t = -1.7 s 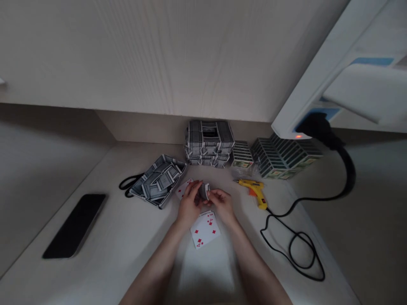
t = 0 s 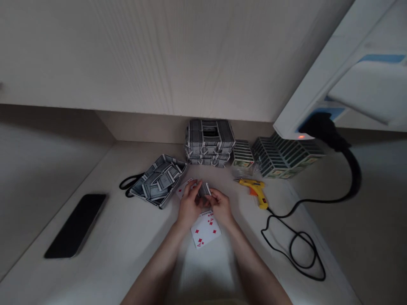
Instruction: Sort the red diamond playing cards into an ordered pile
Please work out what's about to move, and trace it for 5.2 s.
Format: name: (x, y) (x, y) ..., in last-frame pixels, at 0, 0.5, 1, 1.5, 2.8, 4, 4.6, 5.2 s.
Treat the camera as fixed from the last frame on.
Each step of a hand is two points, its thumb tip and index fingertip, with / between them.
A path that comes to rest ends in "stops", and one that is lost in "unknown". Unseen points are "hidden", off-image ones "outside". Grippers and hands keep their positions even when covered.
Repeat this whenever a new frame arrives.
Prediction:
five of diamonds card: (184, 190) (184, 190) (184, 190) (184, 190) (184, 190) (194, 192) (195, 197) (196, 198)
four of diamonds card: (205, 230) (205, 230) (205, 230) (205, 230) (205, 230) (207, 212) (213, 194) (213, 190)
left hand: (200, 199)/(202, 182) (204, 196)/(198, 181) (209, 198)/(207, 198) (204, 193)/(202, 201) (191, 187)/(186, 176) (195, 195)/(197, 186) stops
right hand: (206, 196)/(204, 192) (209, 193)/(207, 192) (216, 187)/(212, 202) (209, 192)/(210, 208) (214, 188)/(210, 195) (206, 214)/(208, 205) (215, 193)/(218, 200) (215, 187)/(215, 189)

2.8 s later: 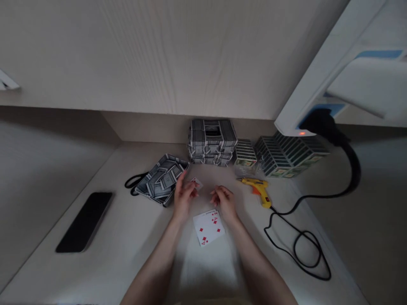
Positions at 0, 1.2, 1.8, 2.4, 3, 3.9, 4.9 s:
five of diamonds card: (195, 186) (197, 192) (198, 198) (199, 199) (207, 202) (208, 193) (210, 187)
four of diamonds card: (209, 228) (210, 210) (216, 193) (216, 188) (212, 194) stops
left hand: (193, 186)/(189, 175) (198, 194)/(200, 185) (198, 194)/(199, 185) (201, 193)/(199, 186) (203, 191)/(200, 186) (202, 188)/(201, 186) (202, 187)/(203, 188)
right hand: (216, 187)/(212, 194) (209, 213)/(211, 203) (217, 191)/(220, 198) (218, 186)/(217, 188) (210, 194)/(207, 193) (214, 187)/(214, 194) (214, 190)/(215, 196)

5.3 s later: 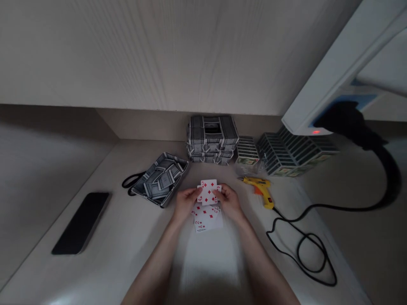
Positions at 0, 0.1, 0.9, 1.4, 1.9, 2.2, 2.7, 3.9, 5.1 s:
right hand: (213, 192)/(213, 191) (214, 192)/(214, 190) (213, 193)/(214, 191) (213, 194)/(214, 192) (213, 194)/(214, 190) (213, 191)/(211, 191) (214, 191)/(212, 191) (211, 194)/(208, 194) (210, 197)/(209, 199)

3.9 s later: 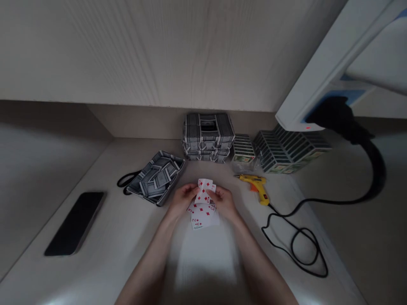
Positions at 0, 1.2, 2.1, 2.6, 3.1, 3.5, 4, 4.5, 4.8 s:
left hand: (201, 189)/(200, 190) (200, 187)/(198, 193) (197, 186)/(195, 197) (201, 190)/(197, 201) (197, 188)/(195, 202) (202, 192)/(195, 203) (200, 191)/(198, 199) stops

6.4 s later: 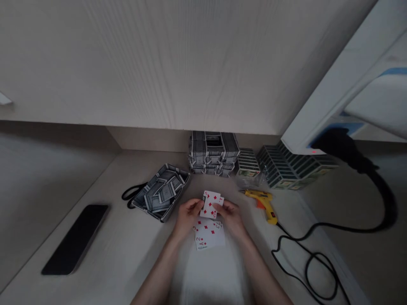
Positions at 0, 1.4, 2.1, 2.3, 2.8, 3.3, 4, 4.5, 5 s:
left hand: (203, 202)/(204, 207) (204, 204)/(204, 207) (204, 203)/(205, 205) (204, 203)/(206, 204) (204, 204)/(205, 211) (204, 204)/(202, 213) (207, 208)/(208, 211) (211, 212)/(213, 215) (210, 215)/(215, 208)
right hand: (215, 206)/(212, 205) (216, 205)/(212, 203) (218, 203)/(216, 192) (219, 203)/(216, 192) (217, 205)/(216, 193) (217, 207)/(217, 195) (218, 206)/(213, 204) (220, 206)/(218, 200) (221, 207)/(219, 203)

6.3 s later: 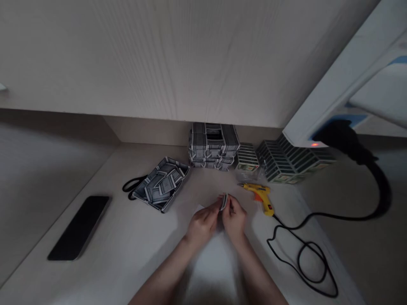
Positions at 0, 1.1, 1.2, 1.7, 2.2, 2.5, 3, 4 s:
five of diamonds card: (223, 202) (210, 197) (211, 198) (211, 200) (201, 206) (199, 205) (201, 202) (208, 201)
four of diamonds card: hidden (219, 195) (220, 196) hidden hidden hidden (210, 201) hidden
left hand: (216, 216)/(224, 203) (208, 199)/(209, 200) (210, 200)/(212, 204) (209, 200)/(211, 210) (213, 204)/(215, 202) (210, 200)/(211, 207) (206, 197)/(208, 197) (205, 197)/(203, 187)
right hand: (227, 201)/(222, 196) (222, 197)/(216, 203) (224, 196)/(215, 203) (220, 198)/(208, 218) (205, 209)/(203, 219) (204, 211)/(201, 219) (208, 204)/(208, 214) (214, 199)/(215, 188)

